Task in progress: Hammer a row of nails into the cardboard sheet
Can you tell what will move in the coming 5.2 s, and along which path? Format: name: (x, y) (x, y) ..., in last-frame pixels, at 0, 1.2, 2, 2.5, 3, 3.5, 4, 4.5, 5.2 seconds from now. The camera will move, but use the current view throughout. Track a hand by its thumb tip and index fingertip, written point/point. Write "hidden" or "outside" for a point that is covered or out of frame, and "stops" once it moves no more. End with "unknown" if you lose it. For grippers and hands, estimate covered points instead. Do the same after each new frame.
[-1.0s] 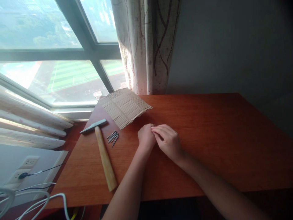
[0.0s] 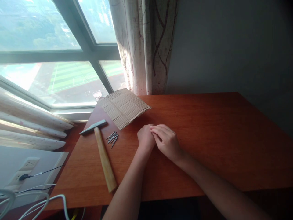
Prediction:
left hand: (152, 129)/(155, 133) (150, 128)/(152, 133) (160, 125)/(156, 132) (159, 125)/(156, 133) (158, 127)/(156, 132) stops
right hand: (155, 132)/(149, 131) (154, 132)/(148, 131) (159, 122)/(159, 128) (157, 123)/(159, 130) stops

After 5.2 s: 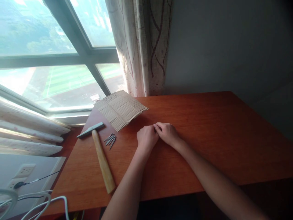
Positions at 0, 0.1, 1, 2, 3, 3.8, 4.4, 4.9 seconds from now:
left hand: (155, 127)/(154, 133) (154, 128)/(154, 133) (155, 128)/(154, 133) (155, 128)/(154, 133) (155, 128)/(154, 133) (158, 126)/(159, 125) (158, 130)/(159, 125) (139, 143)/(138, 142)
right hand: (155, 125)/(157, 131) (155, 125)/(157, 131) (155, 125)/(156, 131) (155, 125)/(157, 131) (155, 125)/(157, 131) (158, 124)/(155, 121) (160, 125)/(155, 124) (160, 125)/(157, 123)

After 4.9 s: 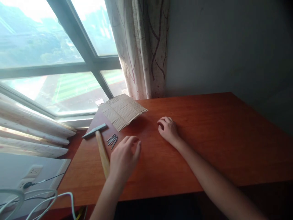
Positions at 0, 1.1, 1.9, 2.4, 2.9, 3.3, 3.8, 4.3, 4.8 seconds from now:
wooden-handled hammer: (103, 155) (101, 151) (173, 129) (188, 132) stops
left hand: (139, 142)/(138, 142) (110, 147)/(105, 146) (176, 138)/(174, 126) (164, 137)/(168, 135) (165, 138)/(169, 137) (165, 138)/(169, 137) (165, 138)/(169, 137) (165, 137)/(170, 137) (129, 110)/(128, 106)
right hand: (160, 126)/(157, 125) (159, 125)/(156, 121) (171, 109)/(171, 115) (178, 108)/(177, 114) (179, 109)/(177, 113) (179, 109)/(176, 113) (178, 110)/(177, 115) (178, 111)/(180, 119) (186, 106)/(183, 109)

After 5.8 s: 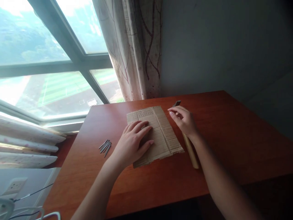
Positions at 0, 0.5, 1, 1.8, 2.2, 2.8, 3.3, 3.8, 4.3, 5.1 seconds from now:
corrugated cardboard sheet: (152, 134) (156, 139) (154, 142) stops
left hand: (152, 140)/(153, 128) (137, 124)/(132, 113) (138, 128)/(136, 120) (137, 128)/(135, 121) (137, 128)/(135, 120) (137, 128)/(135, 120) (137, 128)/(135, 120) (137, 127)/(135, 120) (137, 127)/(135, 119) (136, 127)/(131, 119)
right hand: (171, 113)/(168, 113) (160, 124)/(159, 114) (158, 126)/(156, 116) (158, 127)/(156, 115) (157, 126)/(156, 115) (159, 123)/(165, 108) (160, 121)/(165, 110) (161, 121)/(165, 110) (160, 121)/(165, 110) (160, 124)/(156, 120)

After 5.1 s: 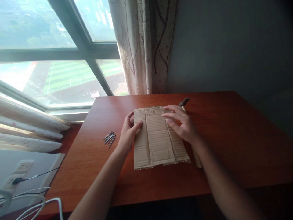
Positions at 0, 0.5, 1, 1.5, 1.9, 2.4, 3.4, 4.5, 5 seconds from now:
bunch of metal nails: (110, 138) (110, 138) (110, 138) (110, 138) (110, 137) (110, 138) (113, 140) (111, 139) (113, 131)
left hand: (142, 121)/(136, 113) (138, 120)/(136, 114) (112, 135)/(108, 129) (112, 140)/(109, 135) (112, 140)/(110, 135) (112, 140)/(111, 136) (108, 138)/(110, 136) (113, 140)/(114, 139) (114, 132)/(116, 130)
right hand: (167, 120)/(163, 116) (163, 125)/(157, 120) stops

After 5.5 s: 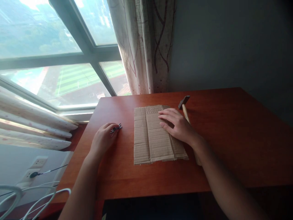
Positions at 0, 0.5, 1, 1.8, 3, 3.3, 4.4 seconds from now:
left hand: (118, 130)/(119, 128) (124, 125)/(123, 118) (122, 123)/(121, 117) (117, 122)/(117, 118) (114, 134)/(115, 128) (115, 133)/(115, 133) (118, 134)/(116, 135)
right hand: (162, 123)/(158, 119) (162, 123)/(158, 119) (162, 123)/(158, 119) (162, 123)/(158, 119) (162, 123)/(158, 119) (166, 119)/(162, 116) (192, 103)/(192, 103)

